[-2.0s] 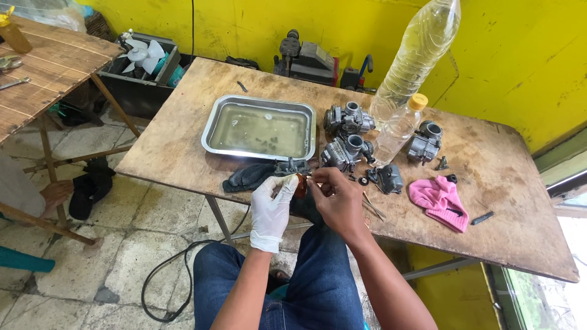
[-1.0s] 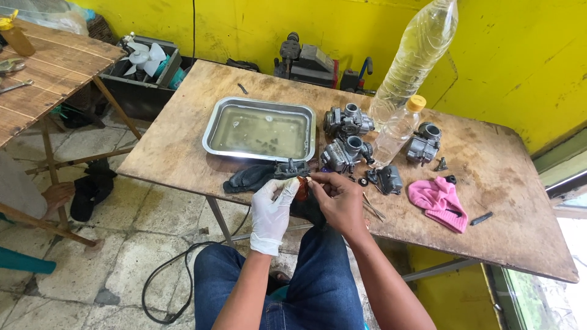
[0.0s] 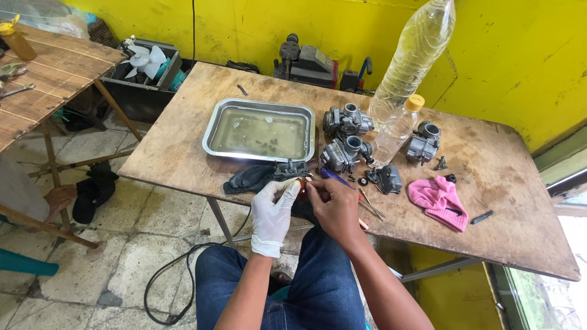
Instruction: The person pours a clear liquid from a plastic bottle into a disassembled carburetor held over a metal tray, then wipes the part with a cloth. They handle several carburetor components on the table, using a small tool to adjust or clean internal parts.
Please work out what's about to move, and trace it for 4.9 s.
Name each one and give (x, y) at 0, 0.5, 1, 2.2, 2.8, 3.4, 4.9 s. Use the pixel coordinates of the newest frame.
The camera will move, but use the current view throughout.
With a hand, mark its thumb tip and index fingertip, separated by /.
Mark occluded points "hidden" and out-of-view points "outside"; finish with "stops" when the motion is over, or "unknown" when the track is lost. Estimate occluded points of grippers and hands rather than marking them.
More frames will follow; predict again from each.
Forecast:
orange-brown carburetor float: (303, 188) (304, 189) (306, 186) (307, 182) (300, 186) (295, 178) (294, 169)
open grey carburetor body: (291, 170) (291, 170) (291, 170) (291, 170) (291, 170) (286, 171) (293, 182)
left hand: (301, 182)/(299, 184) (304, 182)/(301, 184) (305, 180)/(302, 180) (313, 192)/(308, 183) (300, 190)/(300, 182) (288, 177)/(290, 165) (300, 190)/(284, 164)
right hand: (310, 187)/(309, 183) (313, 188)/(309, 185) (313, 185)/(312, 182) (318, 186)/(317, 180) (314, 183)/(305, 183) (308, 178)/(304, 179) (305, 177)/(303, 172)

